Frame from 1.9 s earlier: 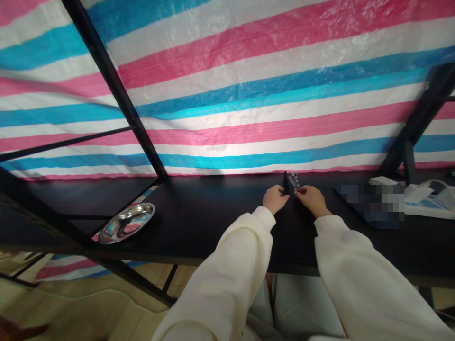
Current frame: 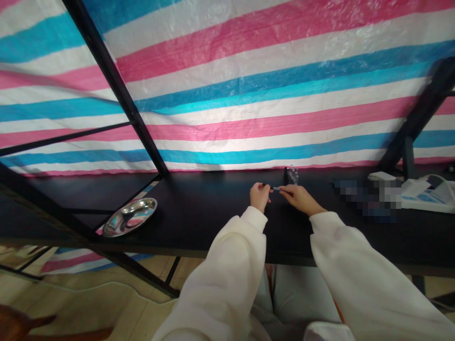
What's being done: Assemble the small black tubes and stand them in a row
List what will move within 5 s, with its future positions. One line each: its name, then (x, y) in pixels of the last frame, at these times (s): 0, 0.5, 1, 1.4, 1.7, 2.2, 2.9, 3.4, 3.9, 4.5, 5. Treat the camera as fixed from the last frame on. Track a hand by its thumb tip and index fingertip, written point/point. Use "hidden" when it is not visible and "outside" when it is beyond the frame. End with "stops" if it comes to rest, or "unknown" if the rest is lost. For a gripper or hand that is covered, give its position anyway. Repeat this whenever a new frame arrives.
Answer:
left hand: (268, 185)/(268, 187) (271, 185)/(271, 188) (275, 188)/(275, 189) (278, 187)/(276, 191) (278, 187)/(277, 192) (279, 188)/(278, 194) (280, 188)/(278, 196) (274, 187)/(273, 193) (277, 186)/(274, 194) stops

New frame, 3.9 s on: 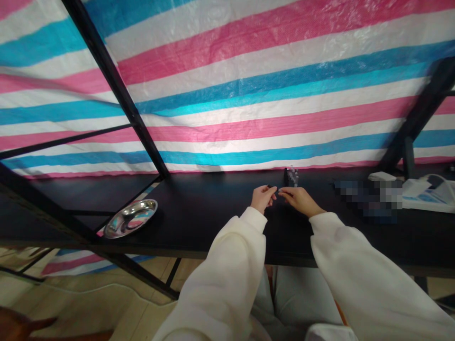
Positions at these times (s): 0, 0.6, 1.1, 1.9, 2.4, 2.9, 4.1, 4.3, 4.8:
small black tube: (274, 190) (273, 189) (273, 189) (271, 187) (271, 185) (278, 186) (280, 179) stops
left hand: (277, 187)/(274, 195) (278, 187)/(275, 196) (279, 187)/(275, 197) (279, 188)/(275, 198) (278, 188)/(277, 195) (282, 192)/(279, 192) (286, 191)/(283, 188) (289, 193)/(289, 183) (289, 187)/(291, 184)
right hand: (280, 194)/(279, 197) (280, 195)/(279, 199) (280, 195)/(279, 199) (280, 195)/(278, 199) (279, 195)/(277, 199) (312, 174)/(305, 177) stops

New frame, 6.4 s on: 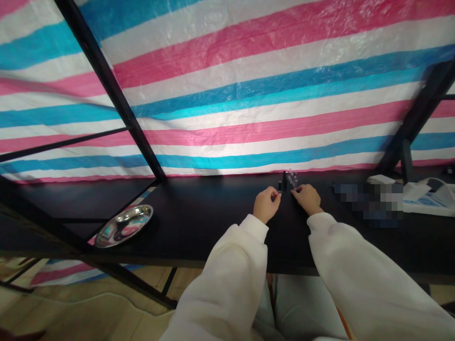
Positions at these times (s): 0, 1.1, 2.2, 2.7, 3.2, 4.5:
small black tube: (277, 194) (275, 196) (272, 195) (273, 195) (275, 195) (273, 186)
small clear plastic insert: (294, 190) (296, 195) (285, 195) (281, 193) (280, 193) hidden
right hand: (292, 190)/(297, 191) (296, 197)/(297, 197) (289, 200)/(289, 201) (286, 198)/(285, 196) (284, 197)/(283, 196) (296, 185)/(292, 181)

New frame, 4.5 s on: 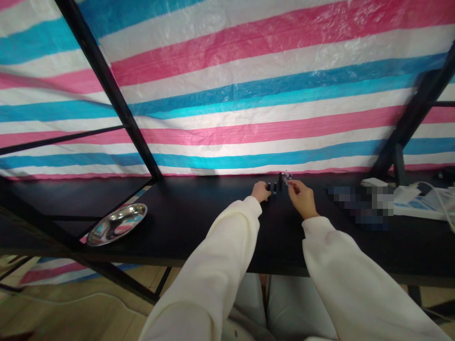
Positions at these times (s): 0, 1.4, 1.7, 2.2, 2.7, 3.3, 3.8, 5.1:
small black tube: (280, 184) (280, 184) (280, 184) (280, 184) (280, 184) (280, 184) (280, 182) (264, 189)
small clear plastic insert: hidden hidden (290, 185) (290, 185) (288, 183) (290, 179) (283, 176) (269, 186)
left hand: (271, 194)/(270, 195) (270, 197)/(268, 195) (262, 203)/(261, 201) (267, 201)/(266, 206) (267, 202)/(267, 206) (266, 201)/(266, 206) (264, 200)/(264, 204) (267, 194)/(265, 183)
right hand: (291, 187)/(287, 183) (295, 185)/(292, 181) (297, 185)/(294, 181) (293, 189)/(296, 186) (288, 185)/(292, 185) (292, 182)/(290, 183) (282, 184)/(282, 181) (270, 188)/(269, 186)

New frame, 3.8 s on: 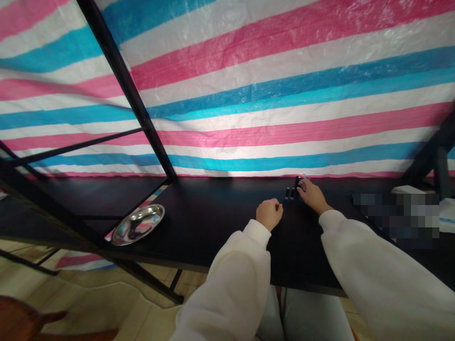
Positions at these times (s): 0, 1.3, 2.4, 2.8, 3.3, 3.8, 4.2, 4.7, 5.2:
small black tube: (297, 187) (283, 195) (286, 196) (286, 198) (285, 201) (283, 202) (281, 202) (275, 199) (277, 192)
small clear plastic insert: (301, 180) (289, 193) (291, 191) (291, 192) hidden hidden hidden hidden hidden
left hand: (280, 206)/(280, 210) (285, 200)/(283, 188) (287, 199)/(288, 196) (290, 202)/(291, 198) (294, 204)/(293, 198) (295, 204)/(294, 202) (293, 205)/(291, 204) (278, 205)/(278, 205) (280, 199)/(279, 197)
right hand: (299, 189)/(299, 185) (289, 194)/(288, 192) (291, 196)/(290, 204) (293, 195)/(291, 202) (294, 195)/(288, 195) (289, 200)/(284, 196) (289, 200)/(282, 195) (309, 191)/(303, 187) (312, 190)/(307, 185)

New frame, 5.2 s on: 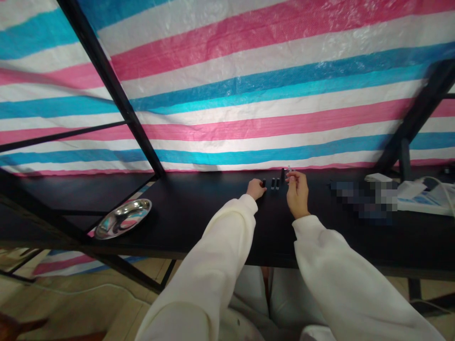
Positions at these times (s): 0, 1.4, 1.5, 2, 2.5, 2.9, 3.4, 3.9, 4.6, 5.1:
left hand: (267, 190)/(265, 189) (260, 193)/(259, 196) (259, 189)/(258, 194) (262, 190)/(260, 198) (262, 190)/(260, 198) (263, 191)/(260, 200) stops
right hand: (293, 178)/(289, 175) (291, 178)/(289, 175) (290, 178)/(288, 175) (290, 178)/(289, 174) (302, 175)/(302, 173) (295, 183)/(295, 181) (288, 178)/(293, 178) (288, 175)/(291, 177) (285, 176)/(285, 173) (283, 176)/(283, 175)

